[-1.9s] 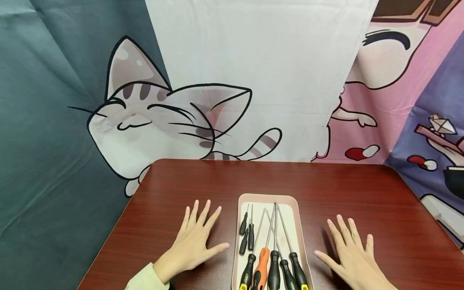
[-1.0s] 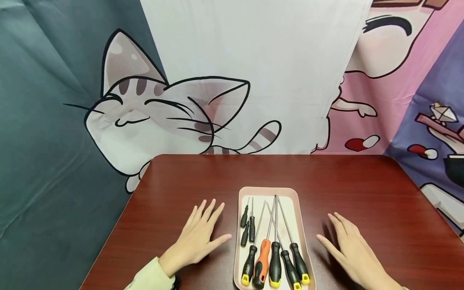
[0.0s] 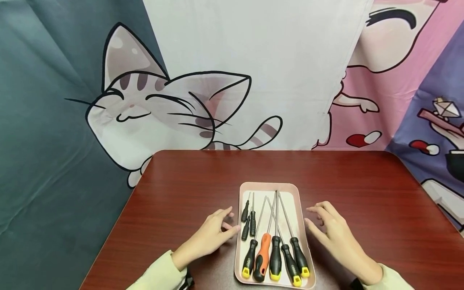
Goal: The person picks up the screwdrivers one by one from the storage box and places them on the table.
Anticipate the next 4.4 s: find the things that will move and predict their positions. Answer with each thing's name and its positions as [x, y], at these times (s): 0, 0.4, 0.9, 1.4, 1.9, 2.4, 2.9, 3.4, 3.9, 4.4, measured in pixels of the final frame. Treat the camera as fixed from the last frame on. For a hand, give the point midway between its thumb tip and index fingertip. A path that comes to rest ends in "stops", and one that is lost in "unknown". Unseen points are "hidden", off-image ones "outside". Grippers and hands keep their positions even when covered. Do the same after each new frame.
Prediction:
black and yellow screwdriver: [296, 244] [296, 244] [296, 244] [296, 244] [296, 246] [296, 246] [296, 246] [296, 242] [304, 235] [318, 230]
left hand: [236, 217] [238, 220] [241, 224] stops
right hand: [307, 217] [292, 220] [288, 231] [291, 240] [291, 244] [289, 240] [291, 244] [294, 243] [303, 236] [316, 230]

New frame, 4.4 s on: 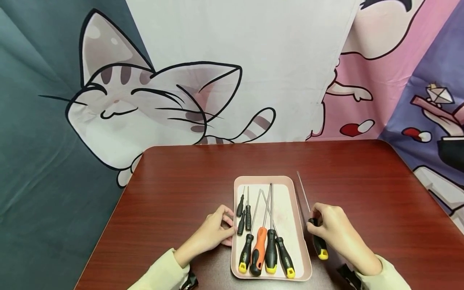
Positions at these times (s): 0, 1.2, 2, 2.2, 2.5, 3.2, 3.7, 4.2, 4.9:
black and yellow screwdriver: [314, 225] [310, 232] stops
right hand: [312, 224] [309, 233] [307, 218] [304, 212] [296, 211] [274, 230] [271, 233] [273, 239] [278, 245]

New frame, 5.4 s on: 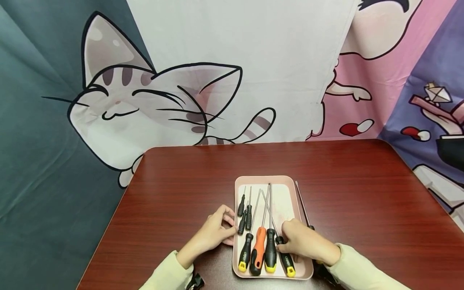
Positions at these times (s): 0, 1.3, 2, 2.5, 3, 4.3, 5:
black and yellow screwdriver: [281, 242] [280, 236] [295, 240] [306, 232] [319, 222] [333, 231] [332, 231]
right hand: [282, 249] [282, 242] [297, 247] [310, 238] [321, 227] [334, 236] [335, 236]

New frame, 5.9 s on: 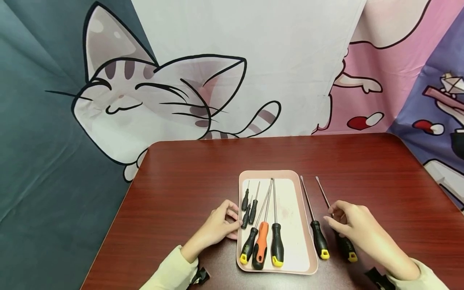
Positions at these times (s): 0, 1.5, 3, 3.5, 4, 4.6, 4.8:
large black and yellow screwdriver: [276, 230] [276, 229] [274, 230] [275, 227] [283, 225] [311, 220] [324, 220]
right hand: [328, 219] [278, 236] [274, 239] [276, 236] [283, 234] [313, 230] [329, 229]

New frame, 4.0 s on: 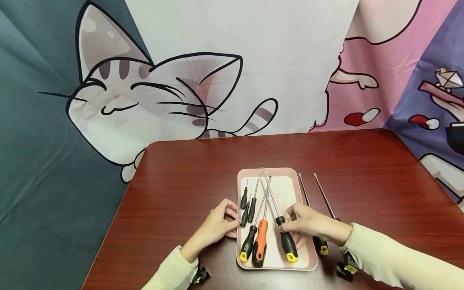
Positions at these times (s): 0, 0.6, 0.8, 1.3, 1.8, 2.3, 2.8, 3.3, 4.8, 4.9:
large black and yellow screwdriver: [281, 222] [309, 217] [323, 216] [345, 216] [360, 219] [357, 220] [355, 221] [355, 221] [349, 212] [349, 212]
right hand: [282, 231] [311, 227] [327, 226] [348, 224] [364, 226] [361, 227] [360, 229] [361, 231] [278, 214] [275, 217]

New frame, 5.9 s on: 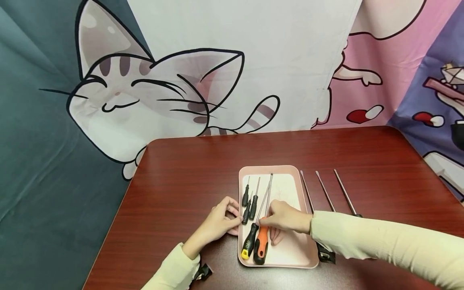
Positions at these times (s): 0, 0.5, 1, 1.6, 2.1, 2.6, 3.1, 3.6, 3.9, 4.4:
orange-handled screwdriver: [264, 226] [264, 226] [265, 226] [268, 223] [276, 218] [284, 206] [293, 195] [311, 197] [328, 200] [352, 202]
right hand: [261, 230] [260, 230] [262, 231] [265, 226] [275, 221] [283, 210] [292, 198] [311, 200] [328, 202] [354, 205]

